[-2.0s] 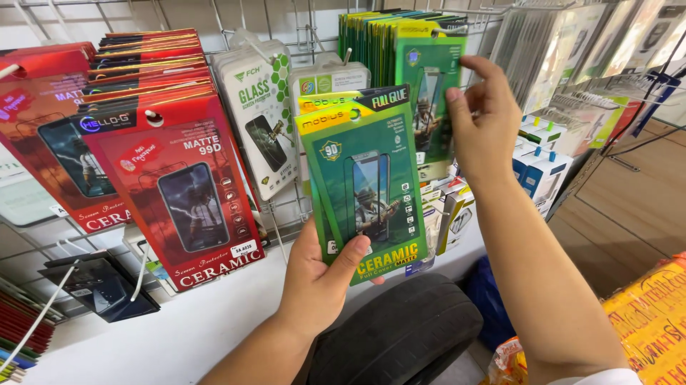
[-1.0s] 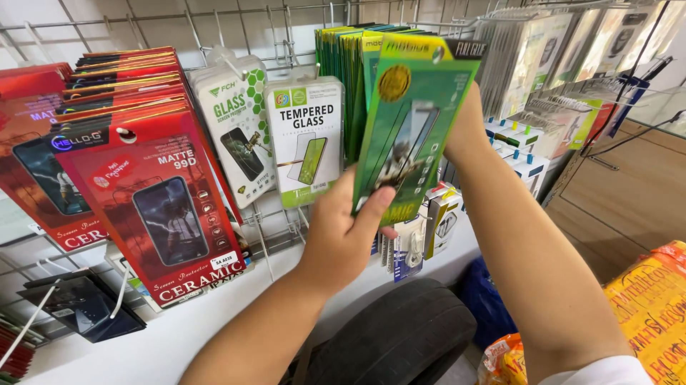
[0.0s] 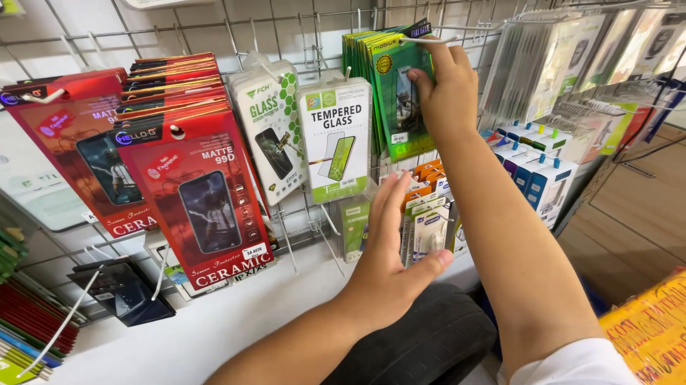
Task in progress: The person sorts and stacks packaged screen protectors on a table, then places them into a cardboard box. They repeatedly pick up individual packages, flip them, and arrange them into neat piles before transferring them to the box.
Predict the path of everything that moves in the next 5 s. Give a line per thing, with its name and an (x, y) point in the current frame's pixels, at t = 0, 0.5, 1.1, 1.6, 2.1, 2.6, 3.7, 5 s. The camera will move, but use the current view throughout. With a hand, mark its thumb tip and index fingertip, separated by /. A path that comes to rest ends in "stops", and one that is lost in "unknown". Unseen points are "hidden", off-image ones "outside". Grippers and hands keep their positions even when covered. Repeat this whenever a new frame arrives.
left hand: (445, 255)/(403, 176) (432, 302)/(408, 220) outside outside outside unknown
right hand: (414, 70)/(427, 39) (431, 208)/(435, 176) outside outside outside outside outside outside

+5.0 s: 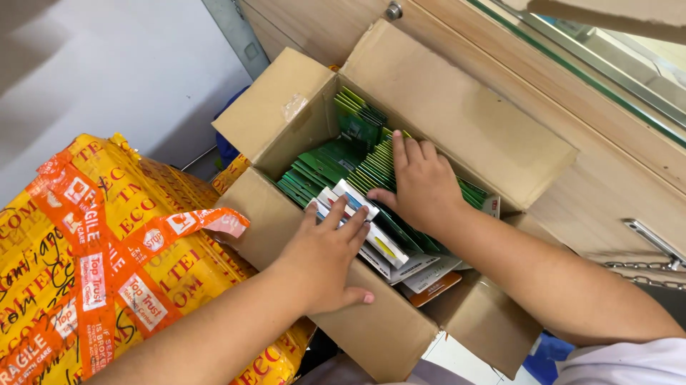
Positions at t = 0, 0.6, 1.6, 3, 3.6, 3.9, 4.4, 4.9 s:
stack of green screen protector packs: (384, 166) (379, 161) (378, 161) (405, 146) hidden outside outside outside
teal Ceramic Matte pack with white stripe: hidden hidden hidden (410, 155) outside outside outside (13, 312)
left hand: (370, 300)/(362, 224) (367, 304)/(360, 224) (367, 299)/(361, 220) (382, 258)/(377, 217) outside outside outside outside/(10, 302)
right hand: (373, 194)/(396, 132) (379, 191)/(399, 141) (389, 181)/(394, 131) (453, 154)/(480, 42) outside outside outside outside

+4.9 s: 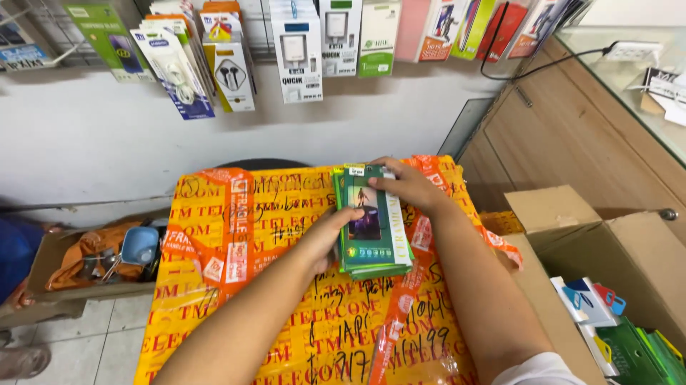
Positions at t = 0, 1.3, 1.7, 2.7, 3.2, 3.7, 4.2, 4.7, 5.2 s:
stack of green screen protector packs: (370, 225) (362, 216) (362, 219) (382, 243) stops
teal Ceramic Matte pack with white stripe: (373, 216) (372, 212) (374, 213) (370, 215) (328, 239) (332, 248) (349, 241) (344, 247) (312, 217)
left hand: (361, 210)/(372, 209) (359, 207)/(369, 203) (361, 208)/(372, 205) (365, 202)/(322, 169) (325, 221)/(368, 176) (314, 281)/(379, 226) (305, 306)/(365, 246) (310, 310)/(375, 234) (295, 190)/(358, 165)
right hand: (372, 181)/(368, 171) (372, 179)/(367, 169) (373, 178)/(369, 169) (393, 166)/(401, 161) (371, 197)/(373, 158) (388, 216)/(387, 197) (385, 260)/(385, 244) (376, 254)/(390, 255) (505, 151)/(506, 154)

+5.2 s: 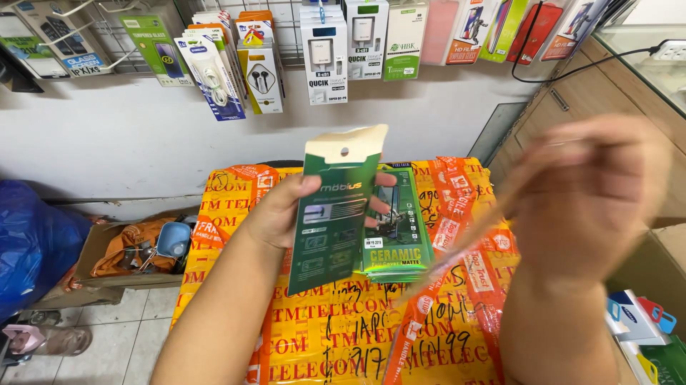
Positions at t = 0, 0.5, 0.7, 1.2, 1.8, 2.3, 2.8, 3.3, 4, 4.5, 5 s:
teal Ceramic Matte pack with white stripe: (334, 214) (348, 241) (369, 224) (262, 202) (261, 227) (275, 195) stops
9D screen protector with black border and stickers: (482, 219) (378, 238) (369, 226) (267, 196) (261, 224) (276, 195) (276, 195) (276, 195) (276, 195) (276, 195) hidden
green Mobius screen protector pack: (393, 217) (392, 219) (391, 219) (390, 221) (382, 221) (341, 225) (376, 228) (397, 233) (358, 210) (373, 210) (258, 190)
tan 9D screen protector with green and pink stickers: hidden hidden hidden hidden hidden hidden hidden (436, 232) (523, 210) (435, 202) (266, 183)
left hand: (318, 187)/(381, 165) (382, 216)/(401, 191) (367, 192)/(382, 179) (265, 174)/(240, 146) (280, 173)/(251, 152) (354, 220)/(377, 171) (341, 286)/(405, 172) (359, 316)/(404, 178) (343, 224)/(375, 165) (373, 234)/(388, 183) (257, 181)/(236, 143)
right hand: (531, 151)/(532, 153) (397, 174)/(401, 168) (390, 171)/(423, 133) (376, 202)/(402, 145) (384, 197)/(408, 137) (372, 205)/(370, 143) (421, 187)/(418, 167) (426, 266)/(419, 248) (636, 167)/(622, 154) (410, 166)/(440, 149) (361, 212)/(369, 165)

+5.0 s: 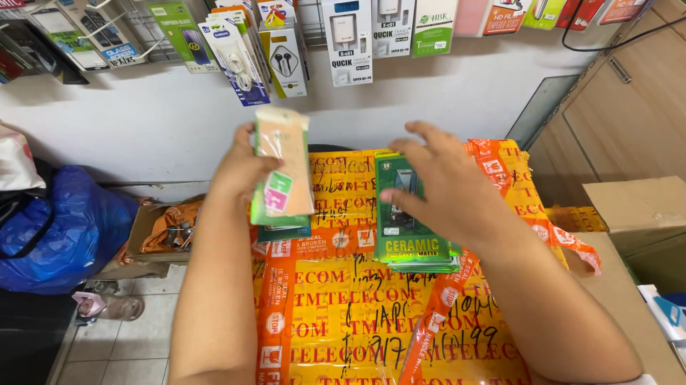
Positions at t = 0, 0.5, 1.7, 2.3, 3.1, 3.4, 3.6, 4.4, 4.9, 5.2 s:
green Mobius screen protector pack: (279, 173) (287, 204) (275, 198) stops
tan 9D screen protector with green and pink stickers: (285, 166) (288, 202) (276, 199) stops
green Mobius screen protector pack: (411, 209) (411, 209) (417, 208) (405, 185) (406, 214) (415, 214) (418, 218) (361, 188) (387, 204) (313, 159)
plain tan 9D screen protector: hidden hidden hidden hidden hidden (424, 225) (453, 239) (638, 128) (391, 205) (315, 148)
left hand: (281, 164)/(260, 125) (282, 196)/(266, 185) (393, 193)/(368, 183) (404, 180)/(378, 133) (377, 314)/(398, 114) (388, 322)/(415, 137) (396, 321)/(423, 152) (389, 236)/(401, 133) (385, 203)/(398, 155) (315, 137)/(282, 98)
right hand: (385, 197)/(394, 146) (395, 205)/(410, 157) (405, 206)/(419, 142) (408, 169)/(423, 94) (481, 160)/(482, 136) (463, 246)/(472, 210) (449, 240)/(447, 206) outside (415, 151)/(421, 121) (385, 216)/(383, 156)

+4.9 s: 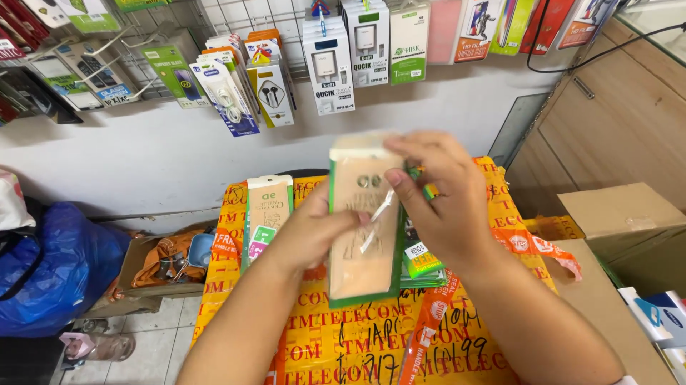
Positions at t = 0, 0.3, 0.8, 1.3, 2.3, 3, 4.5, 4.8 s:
green Mobius screen protector pack: (362, 222) (298, 186) (317, 217) (315, 211) (292, 199) stops
plain tan 9D screen protector: (364, 222) (300, 176) (320, 215) (319, 207) (295, 201) stops
shiny green Mobius screen protector pack: (420, 244) (420, 244) (400, 210) (398, 210) (409, 217) (301, 257) (345, 210) (292, 217)
plain tan 9D screen protector: hidden hidden hidden hidden hidden hidden (499, 170) (374, 221)
left hand: (367, 223)/(376, 179) (300, 166)/(269, 132) (324, 209)/(304, 180) (365, 231)/(351, 197) (358, 221)/(365, 183) (335, 222)/(369, 161) (375, 292)/(382, 163) (325, 225)/(363, 160)
right hand: (388, 175)/(391, 148) (369, 235)/(363, 180) (380, 267)/(365, 216) (382, 266)/(366, 219) (411, 199)/(421, 132) (407, 186)/(394, 149) (634, 135)/(634, 141) (428, 169)/(432, 173)

